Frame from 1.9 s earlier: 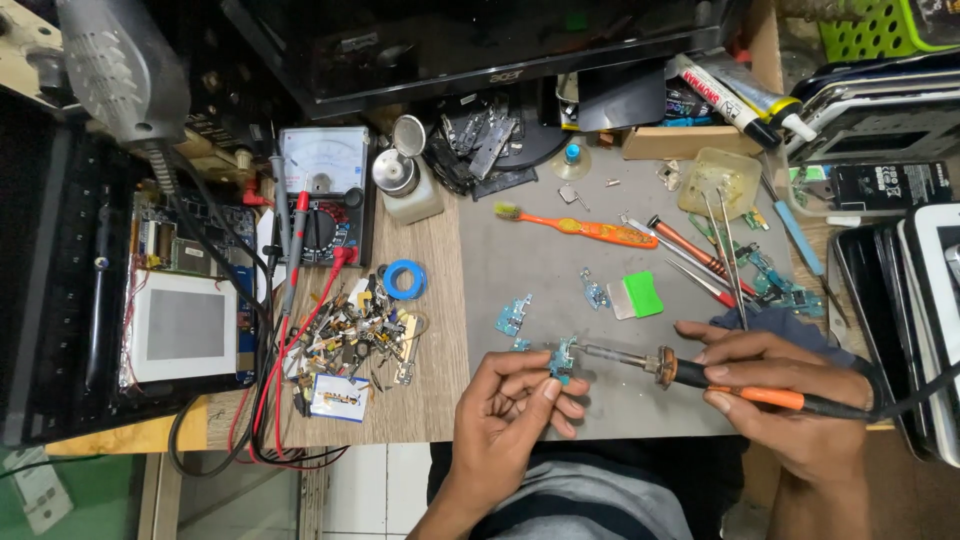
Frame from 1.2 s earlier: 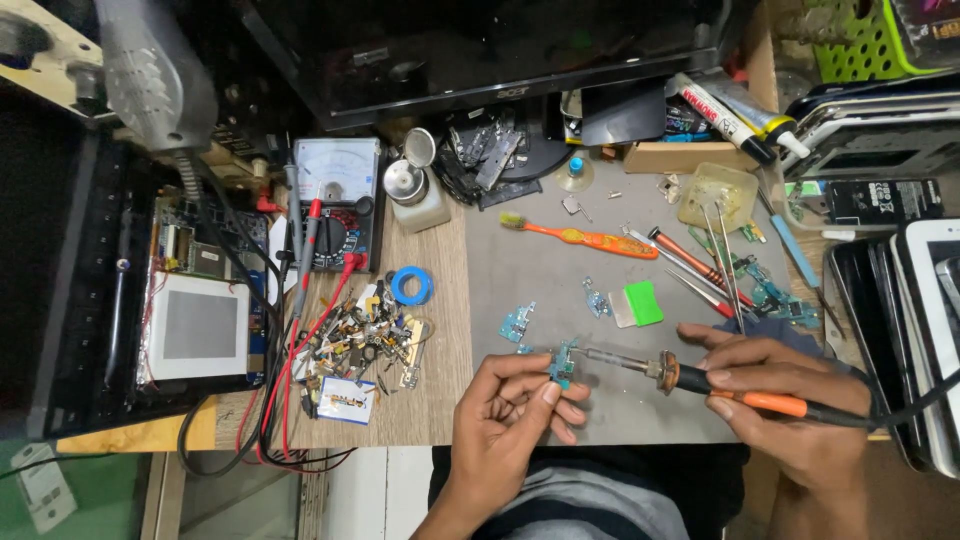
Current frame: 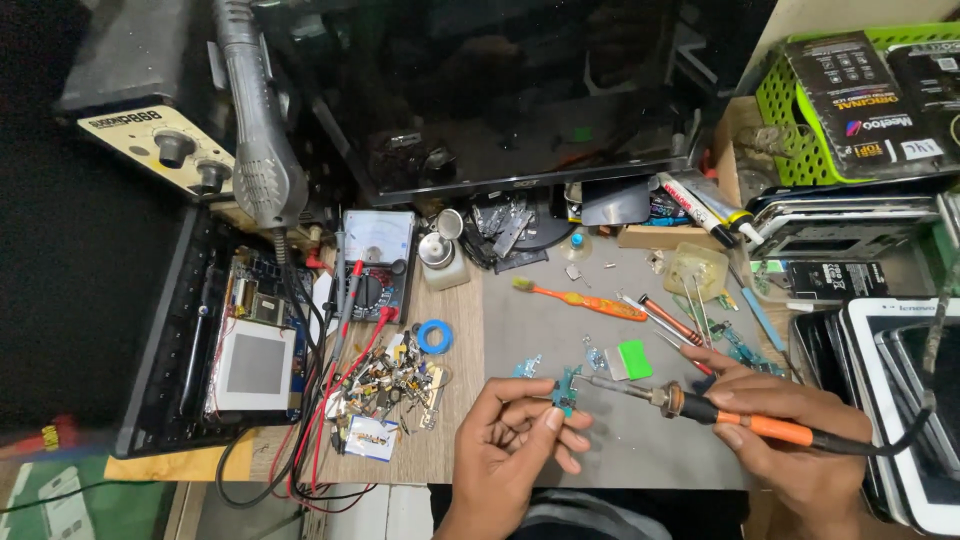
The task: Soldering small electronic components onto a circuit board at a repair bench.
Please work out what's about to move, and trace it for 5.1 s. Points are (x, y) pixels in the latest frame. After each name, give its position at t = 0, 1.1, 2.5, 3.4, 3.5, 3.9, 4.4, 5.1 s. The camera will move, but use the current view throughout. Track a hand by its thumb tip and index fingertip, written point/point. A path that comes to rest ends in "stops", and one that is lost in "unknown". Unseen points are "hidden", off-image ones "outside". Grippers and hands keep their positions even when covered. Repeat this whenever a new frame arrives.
small teal circuit board: (564, 391) (564, 368) stops
orange and black soldering iron: (711, 413) (714, 379) (721, 368) stops
left hand: (558, 415)/(556, 390) (558, 390)/(553, 367) (562, 386)/(561, 362) (564, 383)/(563, 360) (564, 383)/(564, 357) (563, 383)/(562, 360) stops
right hand: (719, 426)/(720, 399) (729, 389)/(721, 364) (740, 372)/(726, 353) (742, 371)/(735, 352) (741, 373)/(733, 353) stops

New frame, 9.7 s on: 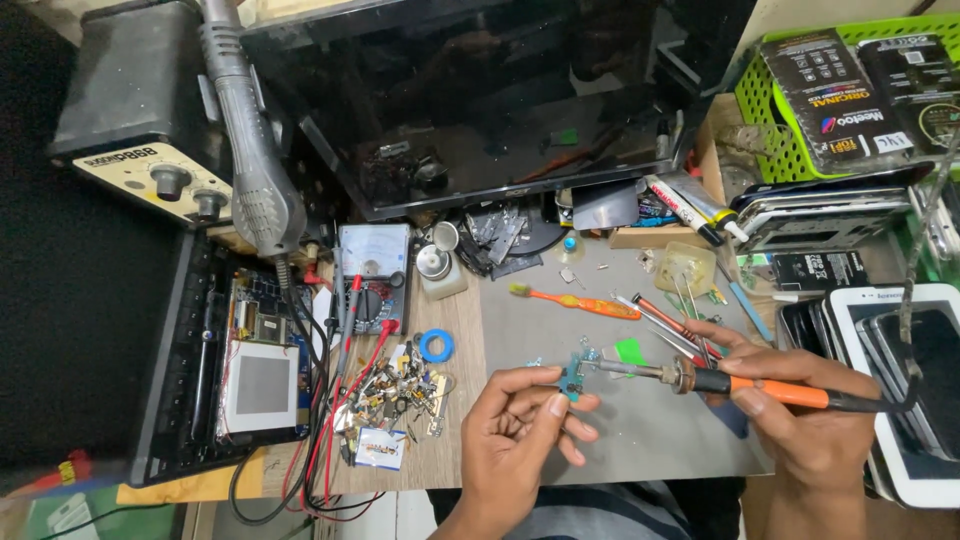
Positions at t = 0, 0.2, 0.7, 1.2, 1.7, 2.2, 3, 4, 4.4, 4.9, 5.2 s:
right hand: (741, 386)/(727, 367) (739, 386)/(730, 367) (739, 393)/(728, 372) (742, 399)/(731, 375) (743, 400)/(733, 371) (742, 402)/(734, 375) (740, 399)/(736, 373) (742, 404)/(736, 375) stops

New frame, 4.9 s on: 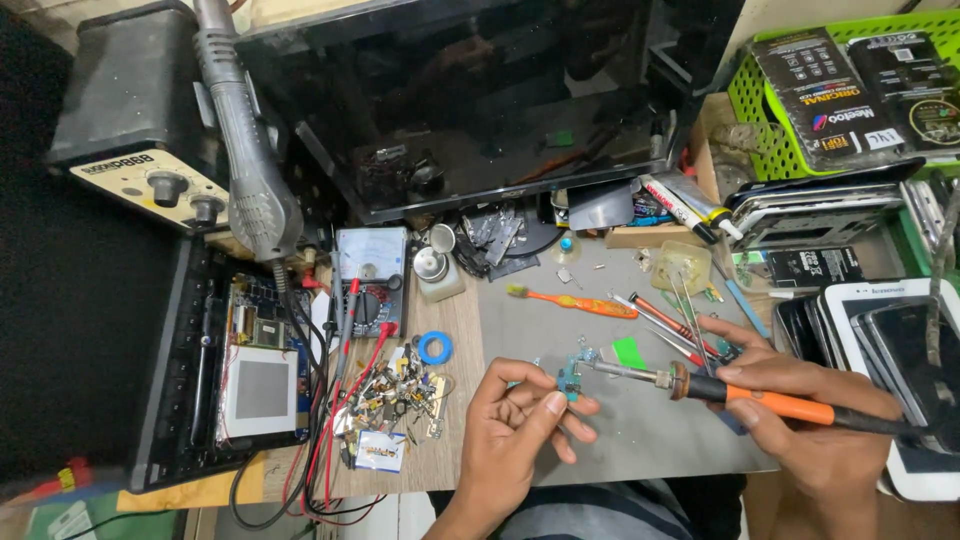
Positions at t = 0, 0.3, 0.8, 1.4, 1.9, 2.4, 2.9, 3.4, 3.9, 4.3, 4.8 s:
small teal circuit board: (569, 378) (568, 378) (567, 377) (564, 375) (546, 361) (556, 365) (558, 367) (562, 375) stops
orange and black soldering iron: (715, 390) (715, 390) (712, 389) (711, 388) (713, 390) (697, 393) (695, 388) (703, 397) (710, 404) stops
left hand: (561, 396)/(551, 390) (561, 395)/(551, 389) (558, 395)/(549, 389) (556, 394)/(547, 386) (545, 381)/(536, 378) (552, 384)/(545, 390) (556, 387)/(546, 392) (559, 399)/(552, 395) stops
right hand: (735, 399)/(727, 370) (735, 400)/(729, 372) (732, 399)/(729, 373) (733, 399)/(728, 373) (733, 397)/(725, 368) (717, 400)/(712, 378) (710, 397)/(705, 372) (718, 408)/(712, 383) (721, 421)/(722, 392) stops

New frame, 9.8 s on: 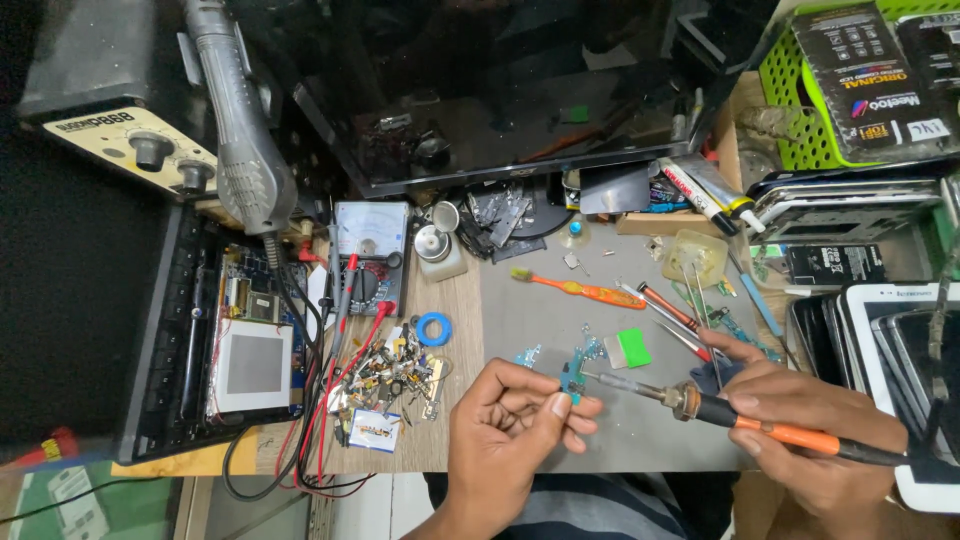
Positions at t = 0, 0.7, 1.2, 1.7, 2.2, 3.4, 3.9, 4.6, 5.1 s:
small teal circuit board: (573, 378) (573, 378) (573, 379) (573, 381) (574, 381) (602, 421) (585, 392) (567, 359) (574, 364)
orange and black soldering iron: (725, 414) (725, 414) (728, 416) (729, 417) (730, 419) (777, 463) (795, 455) (820, 445) (768, 425)
left hand: (567, 401)/(559, 396) (564, 403)/(559, 396) (566, 404)/(561, 397) (567, 406)/(561, 401) (569, 409)/(563, 399) (586, 437)/(585, 436) (494, 386)/(473, 416) (566, 380)/(556, 388) (571, 387)/(562, 386)
right hand: (736, 428)/(734, 407) (739, 429)/(736, 411) (742, 429)/(733, 398) (744, 429)/(737, 408) (744, 431)/(738, 413) (795, 450)/(761, 453) (832, 441)/(807, 376) (784, 413)/(769, 381) (799, 469)/(771, 397)

